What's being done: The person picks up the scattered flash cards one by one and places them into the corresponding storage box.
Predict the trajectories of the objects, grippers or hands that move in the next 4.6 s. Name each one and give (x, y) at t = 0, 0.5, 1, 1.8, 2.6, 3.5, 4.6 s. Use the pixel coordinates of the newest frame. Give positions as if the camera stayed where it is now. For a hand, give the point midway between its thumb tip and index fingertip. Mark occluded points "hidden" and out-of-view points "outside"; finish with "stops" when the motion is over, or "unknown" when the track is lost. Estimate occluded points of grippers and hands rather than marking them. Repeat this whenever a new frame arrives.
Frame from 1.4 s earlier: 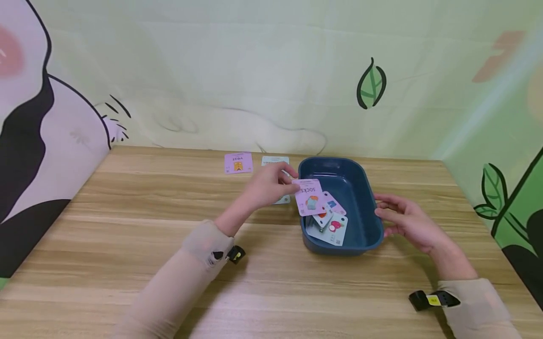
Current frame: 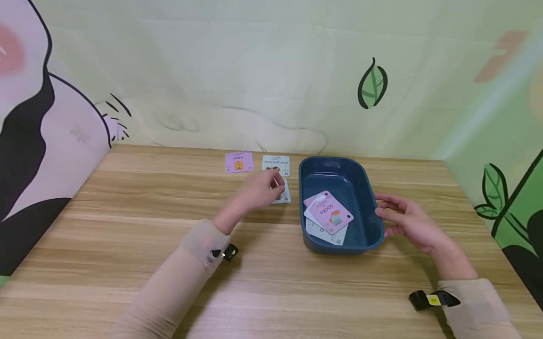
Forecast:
light blue coconut flash card: (279, 193) (279, 193) (274, 191) (271, 193) (270, 176) (287, 176) (314, 199)
left hand: (280, 186) (264, 187) (263, 188) (259, 185) (257, 167) (270, 170) (297, 189)

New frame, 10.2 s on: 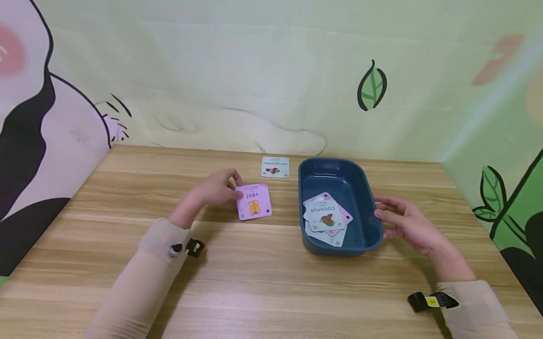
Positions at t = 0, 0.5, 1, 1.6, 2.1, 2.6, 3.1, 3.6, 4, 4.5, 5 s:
purple vest flash card: (254, 202) (263, 186) (284, 189) (308, 196) (312, 216) (323, 225) stops
light blue mangosteen flash card: (275, 168) (275, 168) (275, 168) (275, 168) (275, 168) (275, 168) (275, 167) (275, 173) (271, 175) (273, 185) (266, 201)
left hand: (241, 190) (246, 179) (264, 181) (287, 188) (297, 197) (287, 188) (275, 187) (272, 188) (269, 190) (263, 198) (255, 207)

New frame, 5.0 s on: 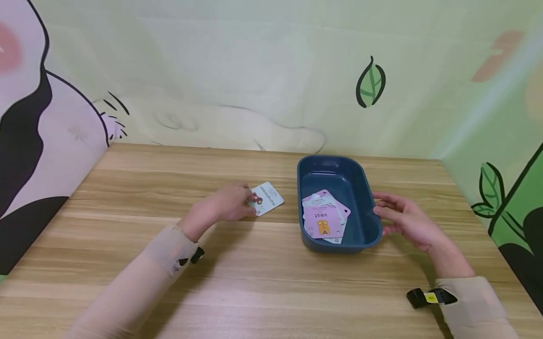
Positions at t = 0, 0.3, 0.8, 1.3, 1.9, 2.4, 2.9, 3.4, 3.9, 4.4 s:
light blue mangosteen flash card: (265, 199) (264, 198) (265, 198) (265, 199) (264, 200) (263, 202) (263, 189) (276, 176) (295, 178) (303, 187)
left hand: (254, 205) (252, 197) (248, 199) (251, 199) (250, 195) (250, 190) (249, 179) (256, 170) (273, 175) (286, 179)

